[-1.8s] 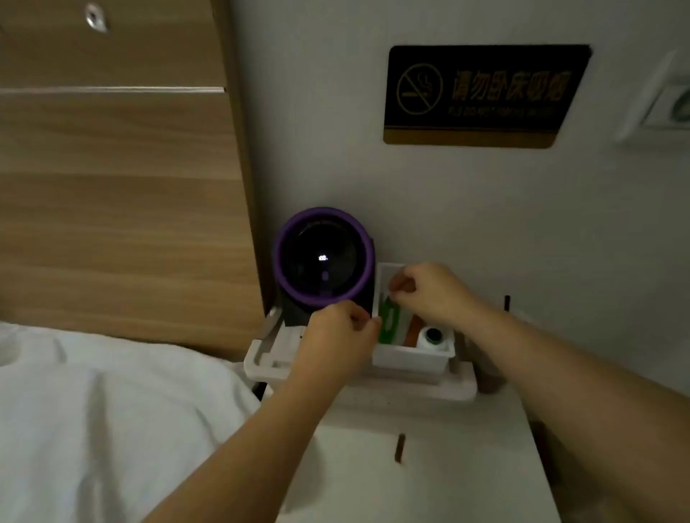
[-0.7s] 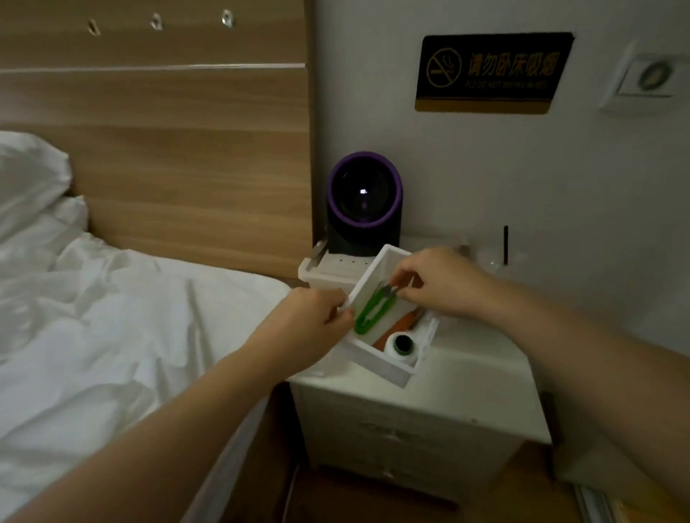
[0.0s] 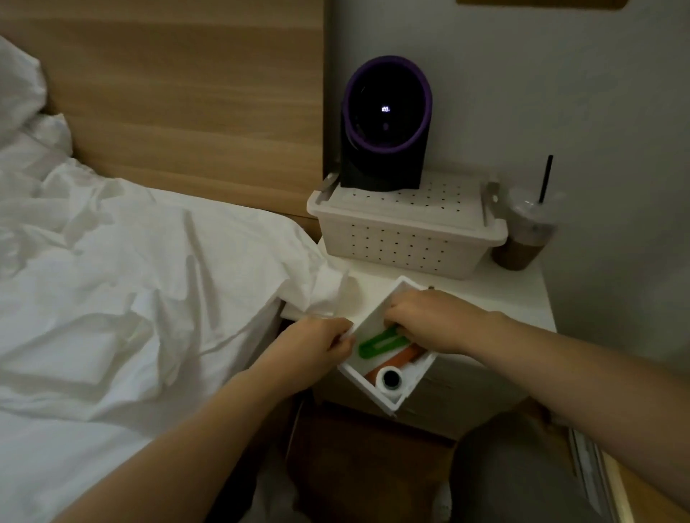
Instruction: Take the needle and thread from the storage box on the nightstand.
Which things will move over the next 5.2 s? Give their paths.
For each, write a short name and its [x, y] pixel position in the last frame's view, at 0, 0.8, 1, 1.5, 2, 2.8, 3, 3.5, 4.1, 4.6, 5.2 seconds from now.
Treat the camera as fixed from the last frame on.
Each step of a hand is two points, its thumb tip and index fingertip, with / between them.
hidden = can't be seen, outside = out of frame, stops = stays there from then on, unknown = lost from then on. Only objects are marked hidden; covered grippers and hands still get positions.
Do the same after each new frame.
small white plastic storage box: [392, 345] [391, 343] [389, 343] [388, 343] [384, 339] [436, 214] [455, 207] [460, 191] [462, 179] stops
spool of white thread with green core: [389, 381] [389, 381] [389, 381] [389, 381] [385, 370] [467, 196] [482, 182] [482, 161] [448, 173] [294, 285] [298, 288]
thin metal sewing needle: hidden [374, 334] [374, 334] [384, 328] hidden hidden hidden hidden hidden [359, 239] hidden
green thread snips: [382, 343] [449, 181] stops
left hand: [358, 334]/[348, 354] [357, 330]/[344, 348] [356, 330]/[344, 347] [355, 329]/[346, 343] [353, 327]/[345, 341] [393, 203]/[383, 228] [424, 198]/[420, 216] [439, 172]/[435, 191] [408, 191]/[408, 154] [319, 272]/[321, 262] [322, 282]/[319, 266]
right hand: [388, 325]/[392, 334] [385, 321]/[392, 327] [388, 320]/[395, 325] [388, 318]/[384, 321] [390, 362]/[397, 361] [469, 195]/[485, 190] [484, 186]/[496, 183] [485, 168]/[492, 167] [455, 185]/[466, 181] [348, 248]/[339, 250] [325, 271]/[323, 269]

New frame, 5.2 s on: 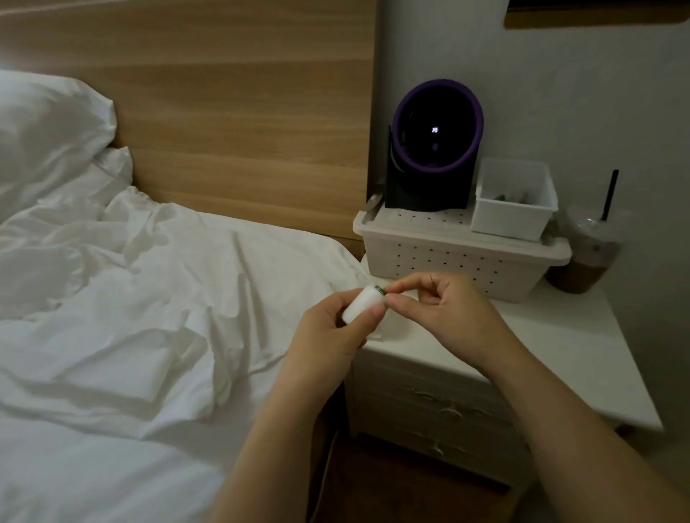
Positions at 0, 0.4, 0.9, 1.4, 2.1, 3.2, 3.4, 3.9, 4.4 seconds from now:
spool of white thread with green core: [364, 304] [367, 318] [370, 310] [373, 308] [370, 304] [370, 308] [370, 312] [381, 321] [392, 304]
left hand: [380, 300]/[374, 284] [387, 321]/[371, 289] [388, 315]/[369, 290] [367, 299]/[377, 300] [362, 300]/[371, 300] [370, 304]/[397, 312] [370, 310]/[391, 321] [365, 298]/[382, 309] [379, 315]/[384, 287]
right hand: [385, 288]/[382, 286] [382, 310]/[375, 301] [393, 302]/[396, 311] [375, 309]/[374, 284] [404, 278]/[403, 290] [394, 290]/[394, 304] [395, 290]/[395, 304] [399, 295]/[373, 303] [414, 276]/[407, 283]

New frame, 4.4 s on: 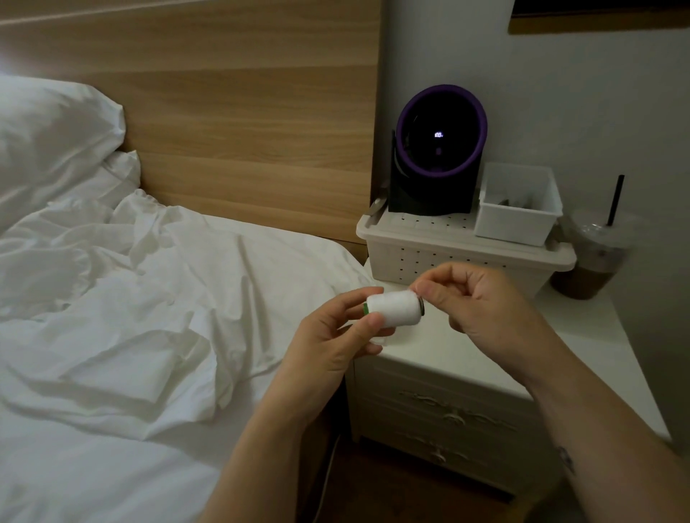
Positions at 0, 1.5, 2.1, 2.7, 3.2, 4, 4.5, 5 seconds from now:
left hand: [380, 319]/[386, 291] [370, 320]/[380, 290] [371, 320]/[380, 290] [363, 303]/[384, 298] [379, 305]/[398, 322] [403, 321]/[392, 294] [389, 312]/[376, 306] [385, 305]/[391, 283]
right hand: [415, 280]/[408, 287] [409, 295]/[418, 298] [406, 296]/[412, 306] [392, 307]/[377, 284] [402, 282]/[397, 286] [395, 283]/[395, 313] [396, 299]/[377, 288] [399, 304]/[379, 299]

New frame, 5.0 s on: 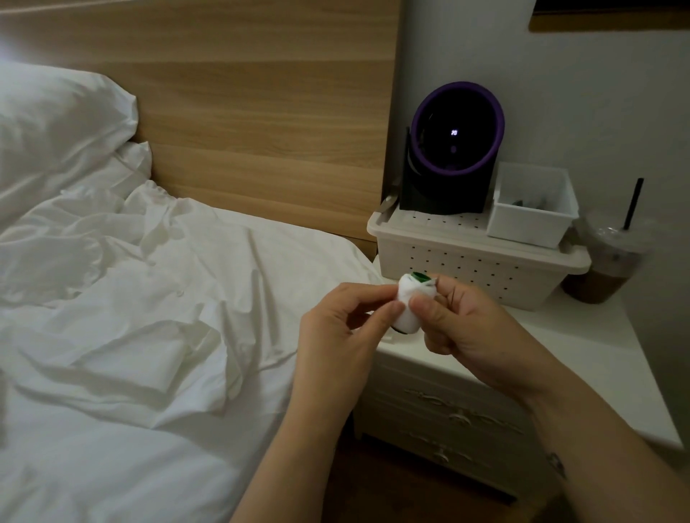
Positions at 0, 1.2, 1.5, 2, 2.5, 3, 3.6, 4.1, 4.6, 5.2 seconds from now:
spool of white thread with green core: [413, 301] [411, 304] [405, 301] [403, 309] [411, 305] [428, 289] [456, 299] [453, 296] [450, 308] [450, 282]
left hand: [399, 302]/[406, 281] [396, 302]/[401, 301] [371, 290]/[383, 292] [385, 300]/[393, 296] [375, 290]/[391, 295] [323, 275]/[342, 284] [240, 272]/[255, 262] [306, 239]/[328, 235] [309, 220]/[334, 217] [394, 265]/[408, 270]
right hand: [415, 302]/[392, 297] [420, 289]/[398, 309] [418, 288]/[399, 306] [410, 302]/[384, 295] [400, 285]/[394, 298] [433, 272]/[427, 291] [460, 285]/[454, 295] [443, 290]/[460, 285] [434, 314]/[451, 317] [429, 284]/[429, 304]

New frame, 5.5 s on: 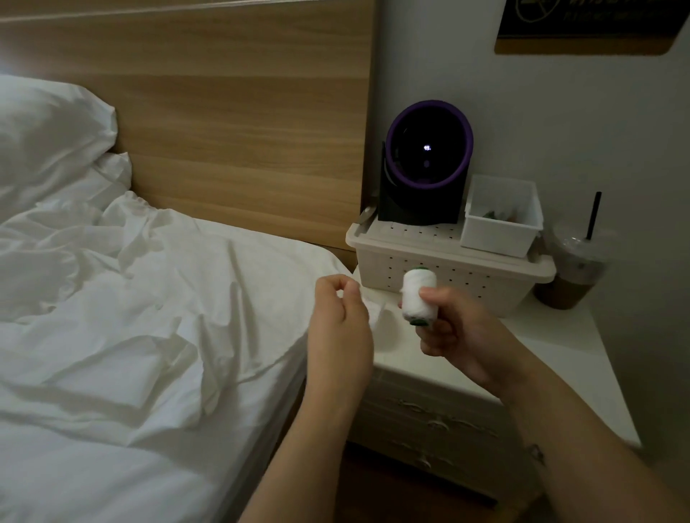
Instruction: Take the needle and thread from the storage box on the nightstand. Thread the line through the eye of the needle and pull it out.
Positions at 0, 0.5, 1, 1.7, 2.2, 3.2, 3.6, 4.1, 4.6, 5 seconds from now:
spool of white thread with green core: [419, 297] [271, 284] outside outside outside outside outside outside outside hidden
left hand: [347, 276]/[360, 280] [85, 215]/[97, 222] outside outside unknown
right hand: [413, 298]/[407, 304] [277, 265]/[291, 292] outside/[7, 433] [19, 357]/outside outside unknown

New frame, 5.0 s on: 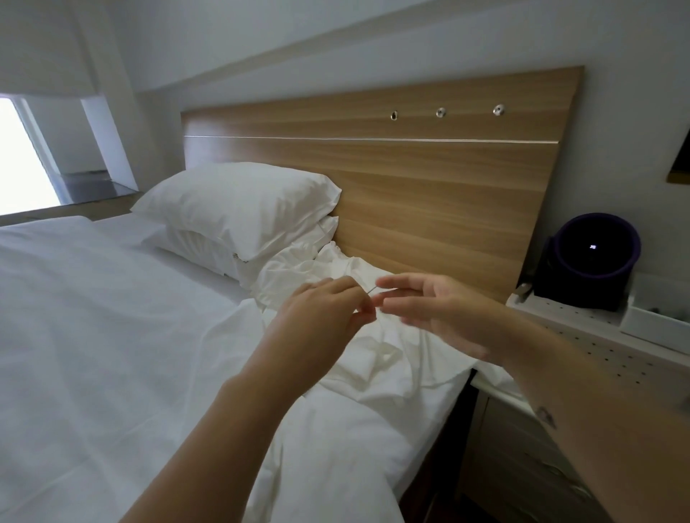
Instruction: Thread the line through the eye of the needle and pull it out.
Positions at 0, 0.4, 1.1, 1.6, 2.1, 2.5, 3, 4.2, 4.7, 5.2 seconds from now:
thin metal sewing needle: [368, 292] [368, 292] [364, 304] [379, 308] [380, 308] [368, 320] [375, 320] hidden hidden hidden
left hand: [372, 314]/[368, 315] [372, 319]/[367, 317] [389, 329]/[390, 322] [386, 321]/[386, 329] [384, 304]/[390, 332] [363, 325]/[389, 302] [385, 314]/[405, 311] [426, 342]/[424, 340] [426, 339]/[425, 337] [425, 336]/[424, 330]
right hand: [383, 311]/[370, 287] [369, 322]/[377, 326] [385, 322]/[390, 328] [380, 335]/[375, 324] [386, 318]/[389, 326] [396, 316]/[398, 320] [400, 311]/[401, 312] [432, 329]/[415, 323] stops

